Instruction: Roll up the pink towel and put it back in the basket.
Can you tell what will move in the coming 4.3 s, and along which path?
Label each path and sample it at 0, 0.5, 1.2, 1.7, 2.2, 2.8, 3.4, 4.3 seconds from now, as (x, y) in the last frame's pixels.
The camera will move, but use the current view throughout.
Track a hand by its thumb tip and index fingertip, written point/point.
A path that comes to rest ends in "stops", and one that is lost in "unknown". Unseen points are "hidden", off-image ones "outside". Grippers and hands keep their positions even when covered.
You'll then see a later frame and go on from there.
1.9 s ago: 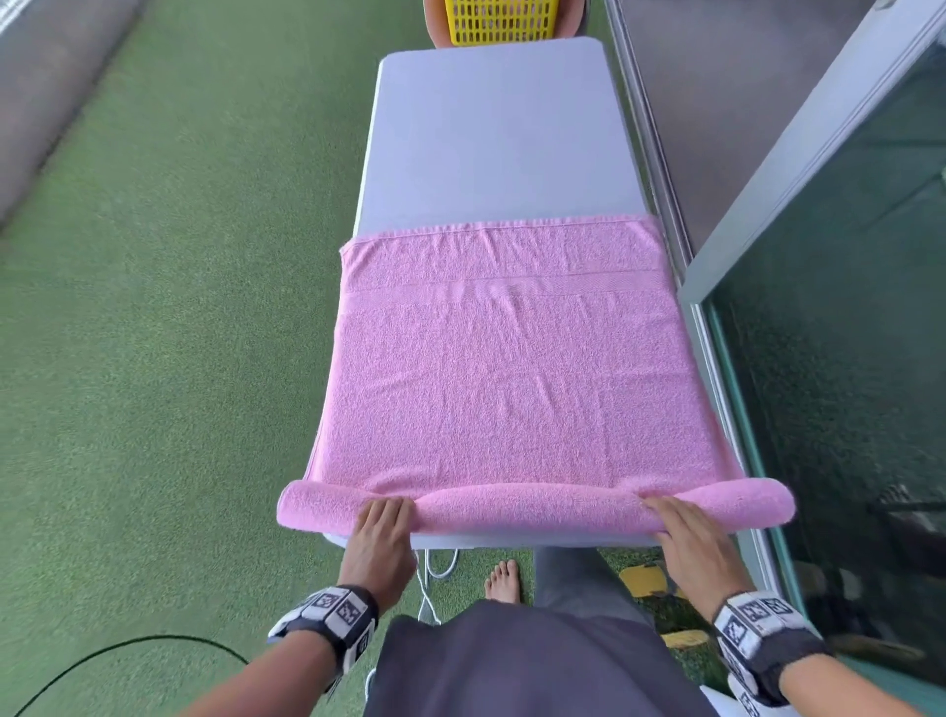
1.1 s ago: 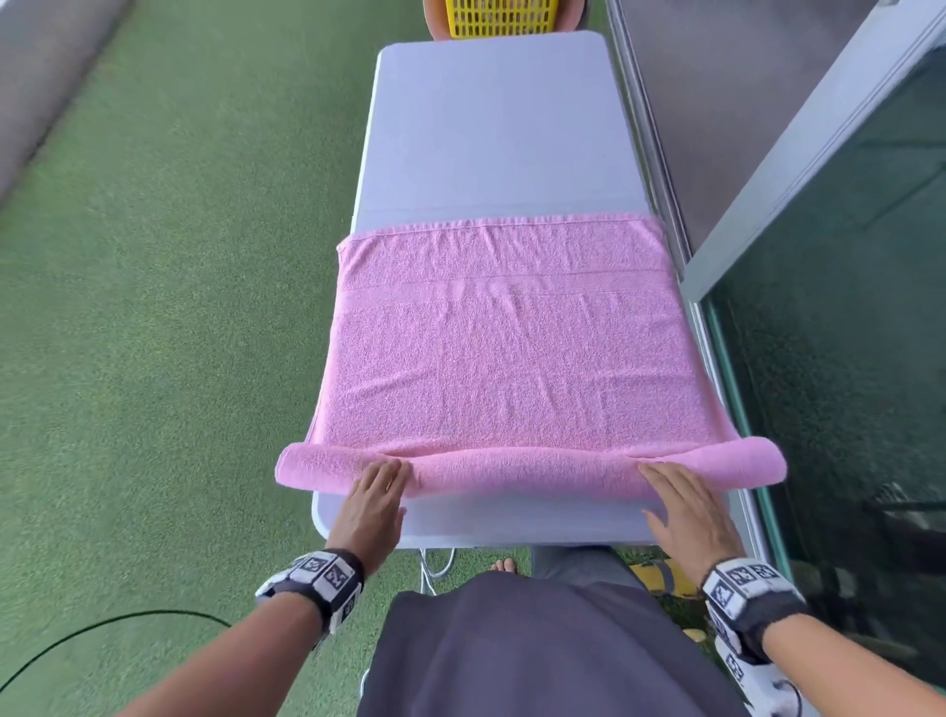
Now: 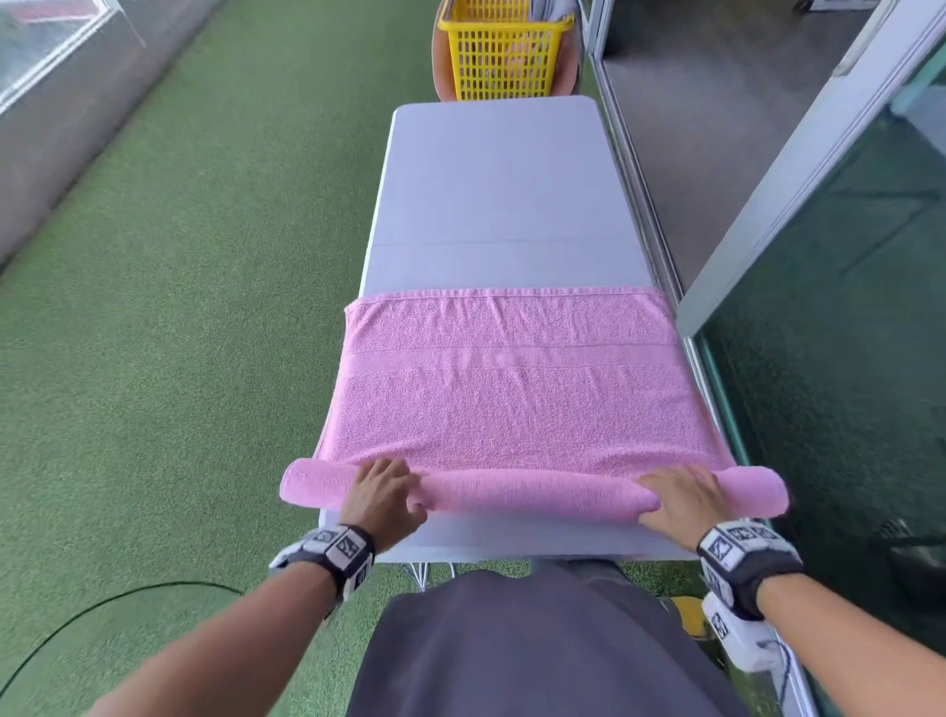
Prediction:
pink towel: (526, 414) (527, 414) (525, 414) (526, 425) (527, 432) (526, 424) (530, 450) (529, 438)
left hand: (419, 506)/(418, 486) (411, 476)/(418, 457) (431, 484)/(414, 436) (419, 503)/(416, 464) (409, 472)/(424, 462) (406, 506)/(422, 474) (408, 499)/(430, 486) (415, 495)/(429, 462)
right hand: (635, 507)/(629, 469) (639, 493)/(627, 455) (622, 483)/(627, 439) (626, 489)/(630, 443) (643, 476)/(622, 452) (633, 504)/(625, 458) (640, 485)/(613, 459) (633, 496)/(623, 453)

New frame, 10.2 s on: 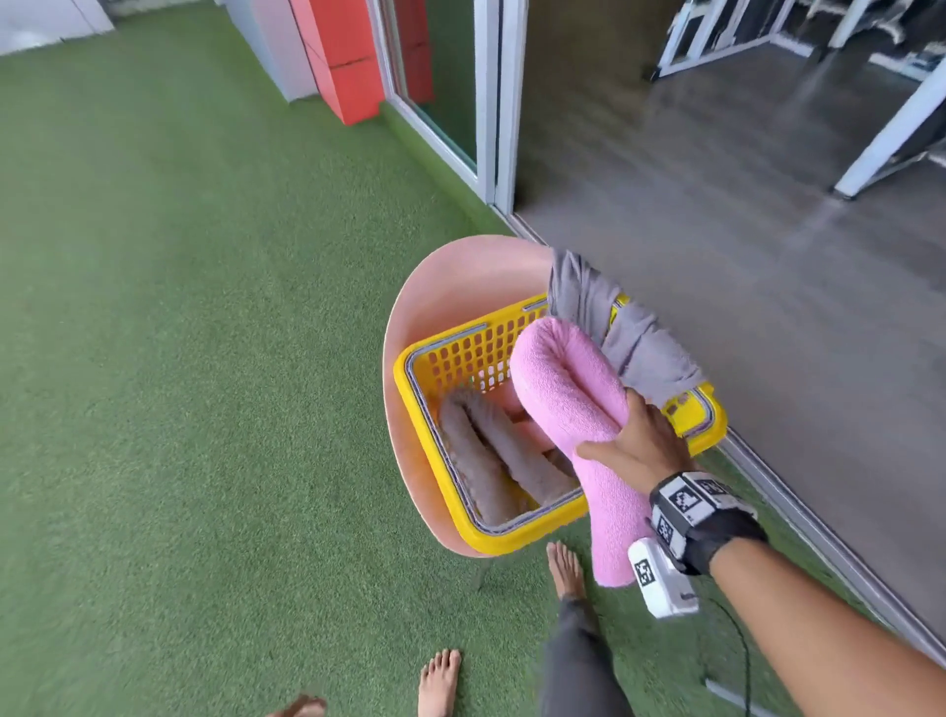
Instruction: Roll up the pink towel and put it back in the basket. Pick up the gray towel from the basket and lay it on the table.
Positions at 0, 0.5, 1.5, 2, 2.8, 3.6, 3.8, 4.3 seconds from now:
gray towel: (650, 355) (650, 355) (650, 355) (651, 355) (846, 205) outside outside (941, 640)

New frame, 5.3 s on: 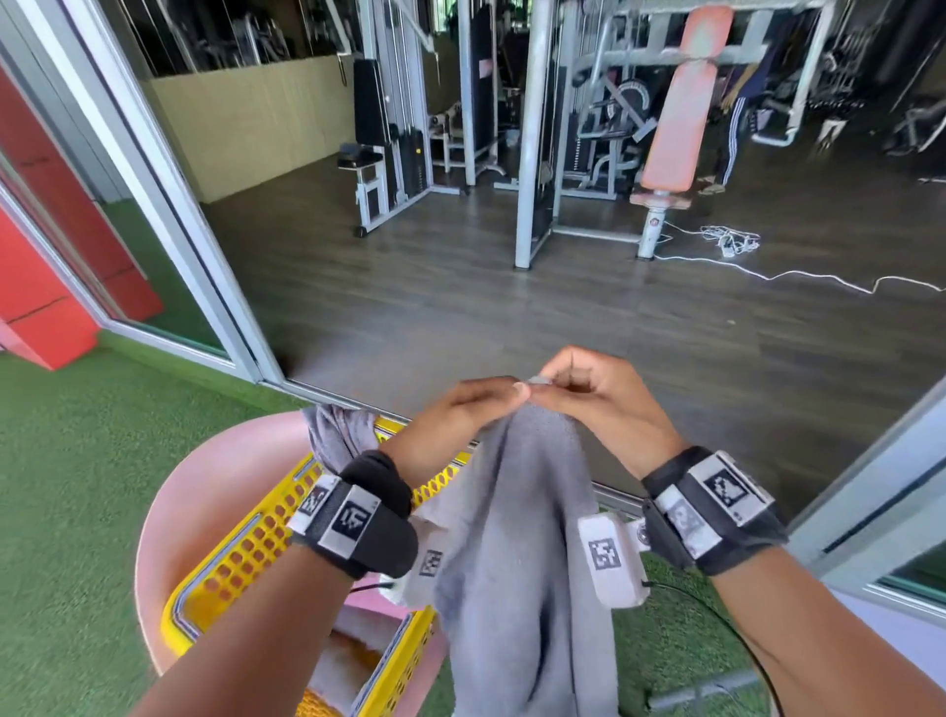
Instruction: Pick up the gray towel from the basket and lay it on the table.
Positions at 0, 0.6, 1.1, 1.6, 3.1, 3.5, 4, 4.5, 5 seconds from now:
gray towel: (525, 554) (489, 554) (503, 549) (484, 519) (491, 495) (502, 498) (521, 510) (507, 504) (529, 516)
left hand: (531, 396)/(527, 426) (517, 381)/(492, 402) (510, 370)/(492, 405) (483, 335)/(472, 364) (486, 316)/(484, 350) (488, 306)/(492, 343) (526, 357)/(546, 377) (472, 315)/(469, 351) (530, 360)/(534, 399)
right hand: (531, 390)/(538, 392) (530, 433)/(525, 434) (511, 380)/(525, 401) (511, 410)/(527, 441) (512, 380)/(527, 413) (528, 365)/(559, 399) (527, 334)/(526, 359) (514, 395)/(546, 421) (542, 327)/(533, 356)

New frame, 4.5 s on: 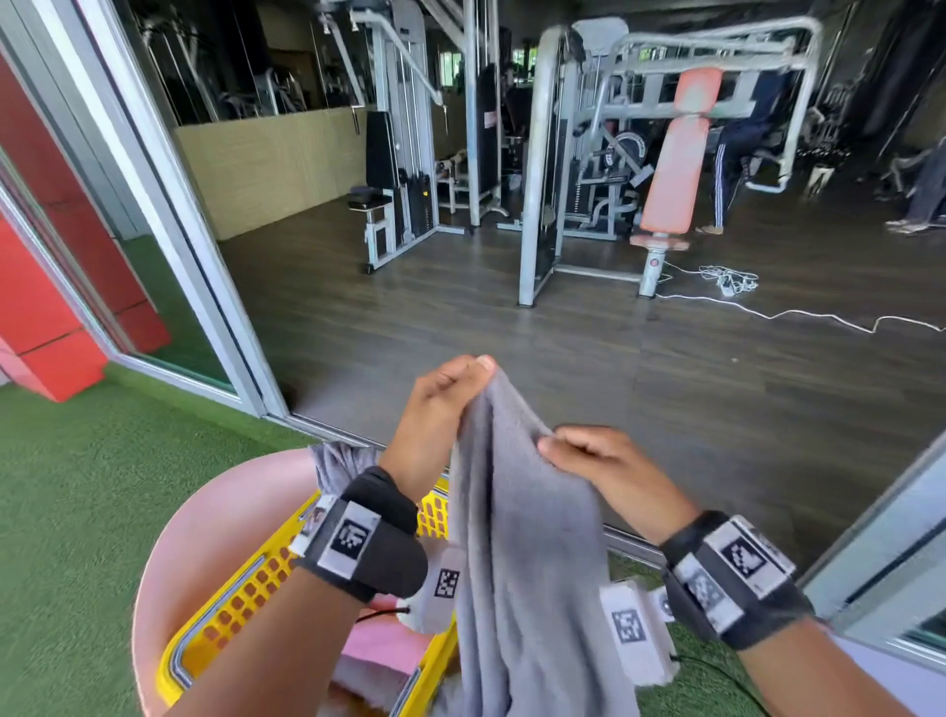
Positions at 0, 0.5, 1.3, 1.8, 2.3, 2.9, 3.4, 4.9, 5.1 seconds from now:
gray towel: (529, 554) (552, 567) (551, 545) (553, 558) (567, 543) (548, 569) (533, 567) (597, 669) (619, 638)
left hand: (493, 362)/(489, 397) (550, 407)/(553, 445) (517, 370)/(518, 398) (531, 383)/(530, 417) (556, 405)/(571, 422) (546, 429)/(557, 441) (521, 394)/(542, 418) (610, 528)/(591, 533) (595, 475)/(591, 493)
right hand: (534, 442)/(567, 469) (562, 376)/(552, 403) (549, 398)/(577, 432) (553, 434)/(576, 467) (572, 370)/(618, 404) (557, 408)/(561, 397) (527, 402)/(526, 395) (627, 537)/(644, 567) (701, 583)/(740, 640)

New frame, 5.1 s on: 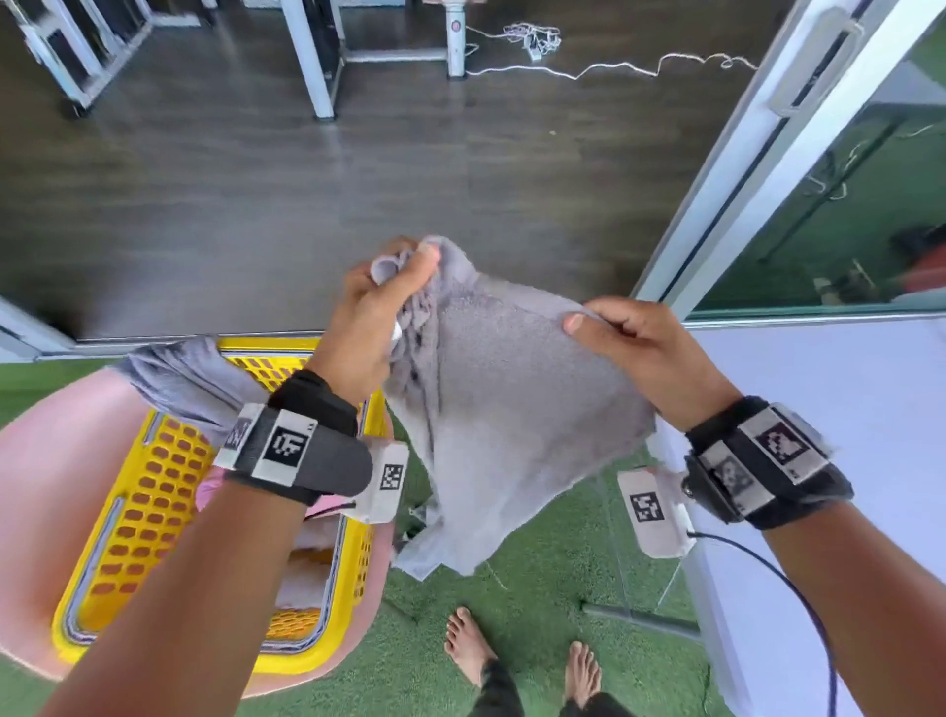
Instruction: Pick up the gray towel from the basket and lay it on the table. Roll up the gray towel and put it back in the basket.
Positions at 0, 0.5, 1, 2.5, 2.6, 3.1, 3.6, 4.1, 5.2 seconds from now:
gray towel: (503, 399) (578, 430) (633, 514) (911, 495) outside outside outside outside outside
left hand: (440, 256)/(442, 278) (553, 358)/(532, 366) (655, 567)/(664, 582) outside outside outside outside outside outside
right hand: (562, 321)/(600, 355) (634, 275)/(640, 291) (674, 314)/(643, 326) outside/(938, 394) outside outside outside outside outside

